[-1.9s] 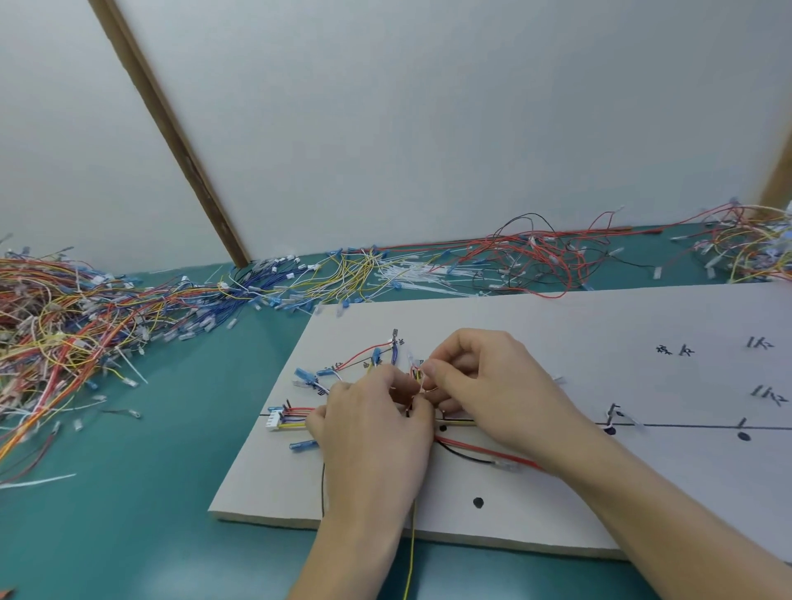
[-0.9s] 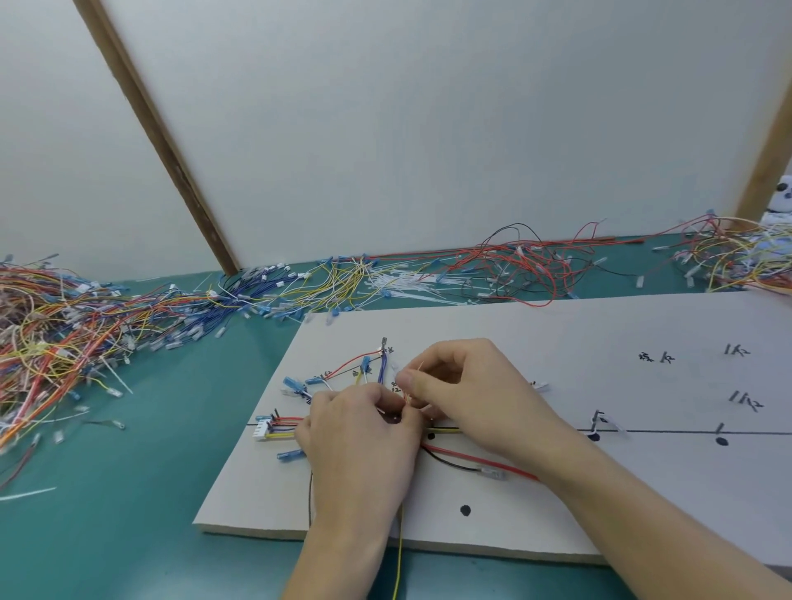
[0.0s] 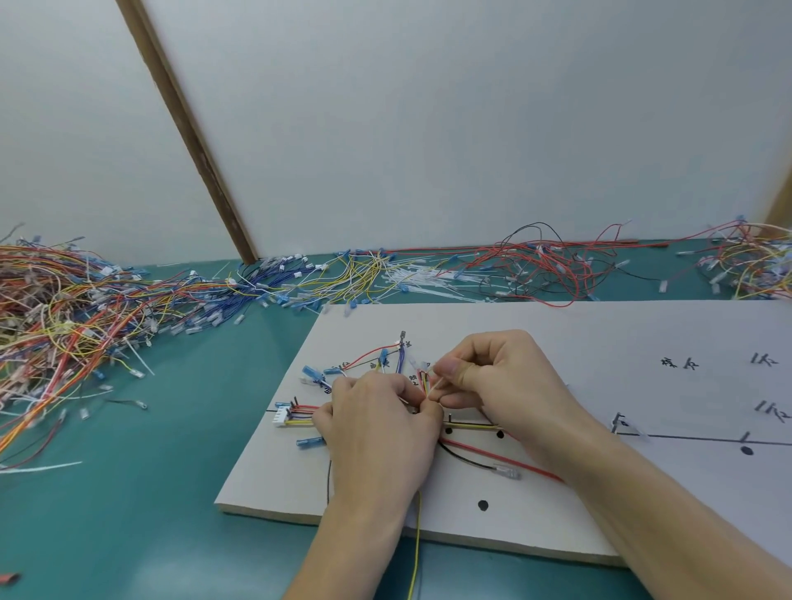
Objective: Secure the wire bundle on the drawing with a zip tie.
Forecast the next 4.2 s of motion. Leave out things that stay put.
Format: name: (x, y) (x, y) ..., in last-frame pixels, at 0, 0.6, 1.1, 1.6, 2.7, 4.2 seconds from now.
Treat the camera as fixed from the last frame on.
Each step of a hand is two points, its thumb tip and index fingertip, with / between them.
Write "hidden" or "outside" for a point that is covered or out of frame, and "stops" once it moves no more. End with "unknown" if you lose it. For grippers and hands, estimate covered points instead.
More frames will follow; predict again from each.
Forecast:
white zip tie: hidden hidden hidden (442, 282) (532, 271) (618, 384)
left hand: (430, 392)/(424, 397) (423, 360)/(423, 365) (426, 372)/(423, 375) (426, 282)/(437, 283) (504, 296)/(514, 291) (288, 364)/(294, 366)
right hand: (440, 366)/(438, 379) (448, 359)/(443, 369) (436, 373)/(431, 381) (415, 368)/(425, 372) (504, 276)/(478, 286) (619, 361)/(593, 370)

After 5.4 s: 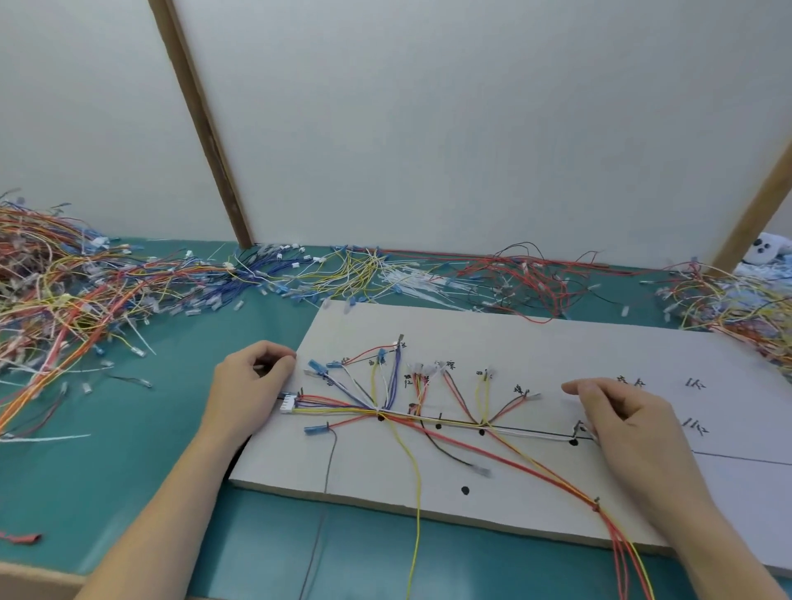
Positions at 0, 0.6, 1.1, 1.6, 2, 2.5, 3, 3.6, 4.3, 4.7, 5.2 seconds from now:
white zip tie: (582, 402) (580, 386) (588, 390) (478, 354) (480, 371) (473, 357) (471, 353) (486, 337) (491, 348) (484, 352) (477, 352)
left hand: (288, 360)/(296, 362) (284, 363)/(293, 355) (285, 350)/(291, 345) (437, 341)/(444, 335) (444, 366)/(453, 360) (443, 369)/(450, 360) (442, 365)/(450, 355) (453, 363)/(452, 356) (471, 385)/(468, 386) (467, 386)/(467, 384) (442, 358)/(443, 353)
right hand: (586, 381)/(563, 390) (584, 389)/(561, 371) (592, 382)/(578, 377) (473, 355)/(461, 359) (461, 375)/(456, 378) (467, 360)/(466, 354) (472, 353)/(474, 354) (488, 342)/(476, 343) (492, 326)/(482, 324) (490, 336)/(479, 342) (477, 340)/(477, 343)

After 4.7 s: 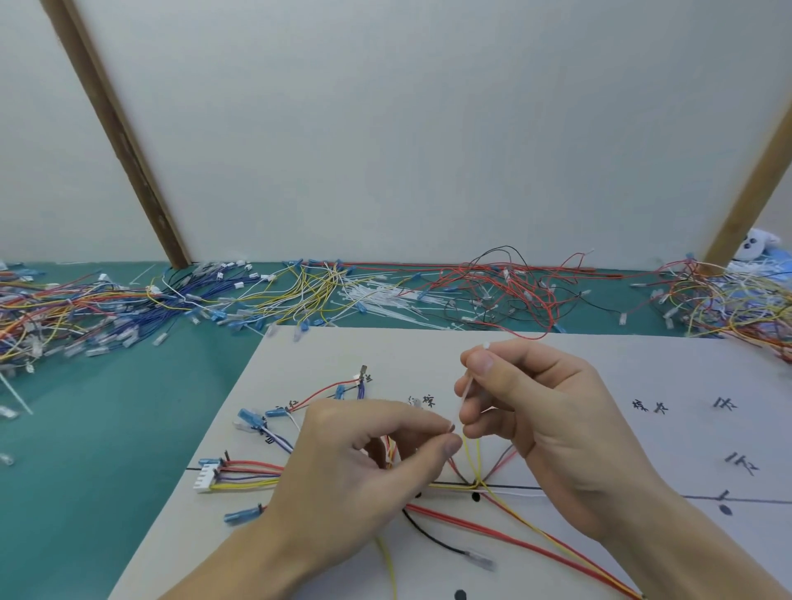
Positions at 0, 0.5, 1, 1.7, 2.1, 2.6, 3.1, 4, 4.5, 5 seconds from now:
white zip tie: (469, 388) (460, 386) (428, 413) (432, 413) (433, 417) (425, 419) (421, 430) (451, 445) (453, 571) outside
long yellow and black wire pair: (391, 579) (391, 579) (391, 579) (391, 579) (391, 579) (391, 579) outside outside outside outside
short black wire with clear terminal: (433, 539) (433, 539) (433, 539) (465, 564) (385, 532) (374, 553) (411, 579) stops
left hand: (448, 438)/(450, 435) (414, 397)/(414, 391) (391, 462)/(405, 468) outside/(474, 549) outside outside/(379, 599) outside/(358, 587) outside unknown
right hand: (478, 367)/(461, 374) (458, 370)/(459, 374) (431, 410)/(436, 410) (432, 421)/(434, 423) (429, 416)/(435, 422) (422, 422)/(426, 425) (416, 432)/(422, 433) (448, 445)/(440, 461) outside/(381, 598) outside

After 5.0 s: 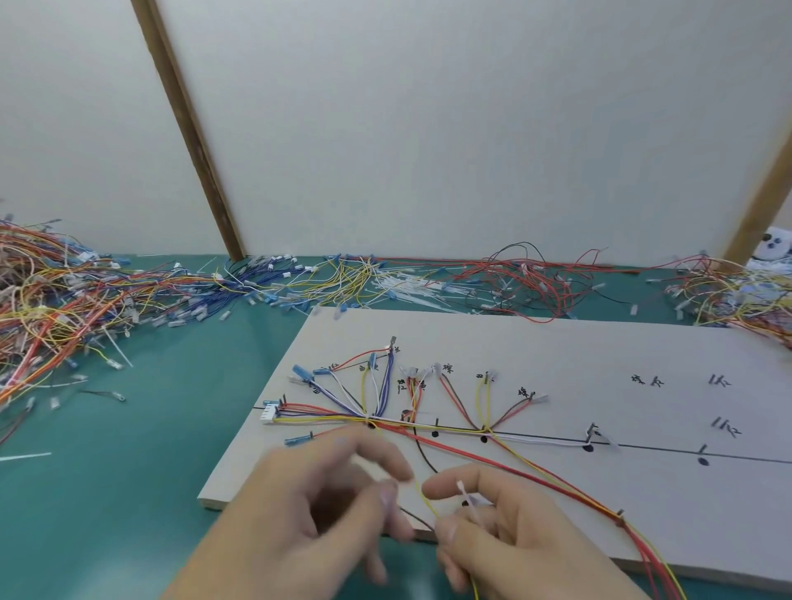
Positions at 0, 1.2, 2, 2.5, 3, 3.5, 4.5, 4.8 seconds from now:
white zip tie: (470, 502) (578, 437) (533, 431) (510, 427) (476, 438) (470, 487) (466, 498) (465, 502)
long yellow and black wire pair: (433, 520) (489, 465) (483, 491) (476, 487) (473, 485) (454, 484) (469, 491) (469, 493)
left hand: (351, 510)/(380, 481) (463, 475)/(472, 464) (465, 480)/(467, 485) (464, 476)/(467, 487) (460, 476)/(466, 487) (460, 475)/(460, 484) (449, 511)/(476, 495) (463, 504)/(474, 495)
right hand: (431, 520)/(413, 494) (555, 447)/(542, 470) (578, 430)/(549, 440) (489, 400)/(470, 395) (463, 426)/(453, 411) (452, 472)/(452, 467) (464, 473)/(461, 461) (471, 435)/(457, 441)

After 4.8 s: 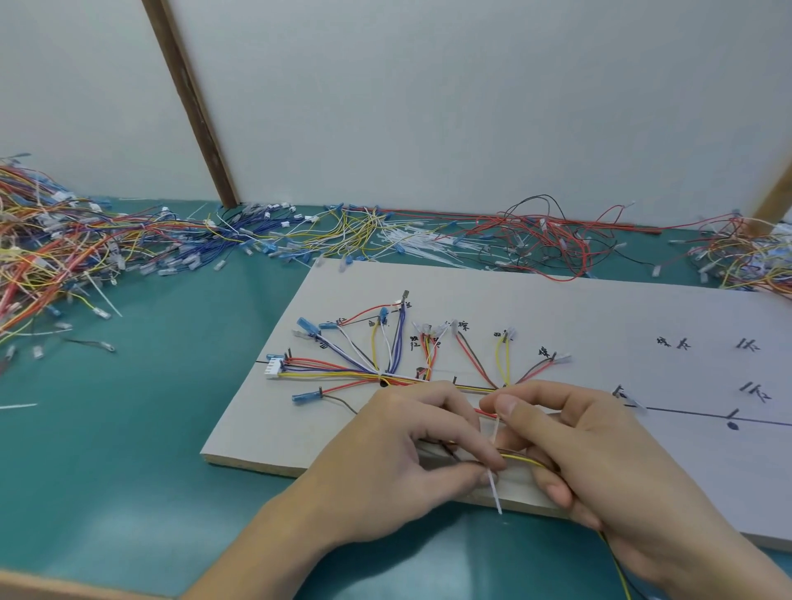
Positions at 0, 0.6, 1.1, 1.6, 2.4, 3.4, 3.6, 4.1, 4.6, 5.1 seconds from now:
white zip tie: (491, 464) (482, 420) (490, 415) (492, 415) (495, 415) (486, 418) (486, 422) (488, 408) (488, 397) (487, 371)
long yellow and black wire pair: (514, 458) (503, 453) (505, 450) (506, 448) (504, 446) (511, 453) (513, 453) (501, 432) stops
left hand: (489, 466)/(502, 458) (492, 431)/(489, 416) (486, 430)/(495, 397) (480, 422)/(494, 399) (479, 421)/(492, 398) (489, 430)/(492, 398) (489, 431)/(486, 407) (482, 413)/(477, 413) (483, 400)/(485, 411) (479, 405)/(477, 425)
right hand: (499, 395)/(483, 401) (493, 402)/(480, 403) (502, 399)/(487, 394) (503, 398)/(489, 398) (500, 402)/(484, 405) (494, 397)/(479, 413) (490, 398)/(485, 416) (489, 378)/(487, 389) (492, 369)/(495, 391) (497, 323)/(499, 342)

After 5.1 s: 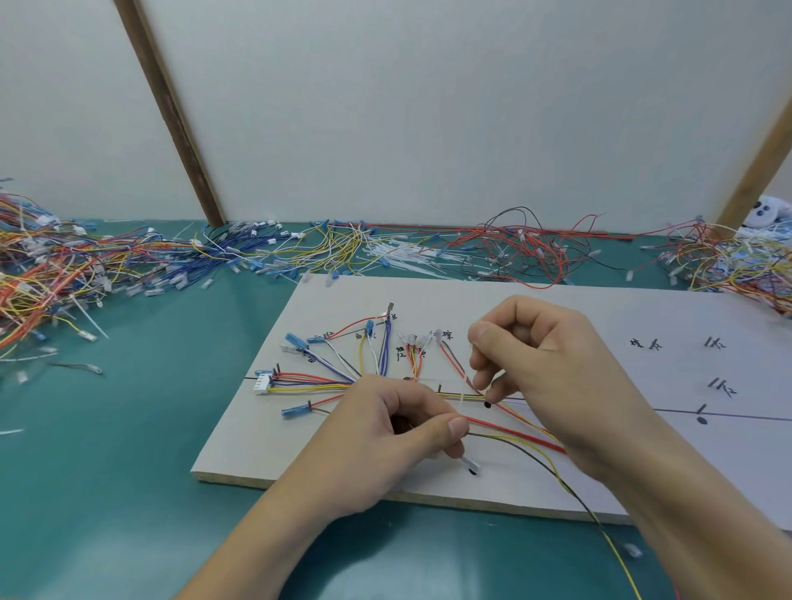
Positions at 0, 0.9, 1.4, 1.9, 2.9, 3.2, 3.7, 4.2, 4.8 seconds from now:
white zip tie: (467, 377) hidden hidden hidden hidden hidden (414, 518) stops
white zip tie: hidden hidden hidden hidden hidden (440, 235) (514, 280) (511, 306) (510, 325)
long yellow and black wire pair: (485, 435) hidden hidden (382, 474) stops

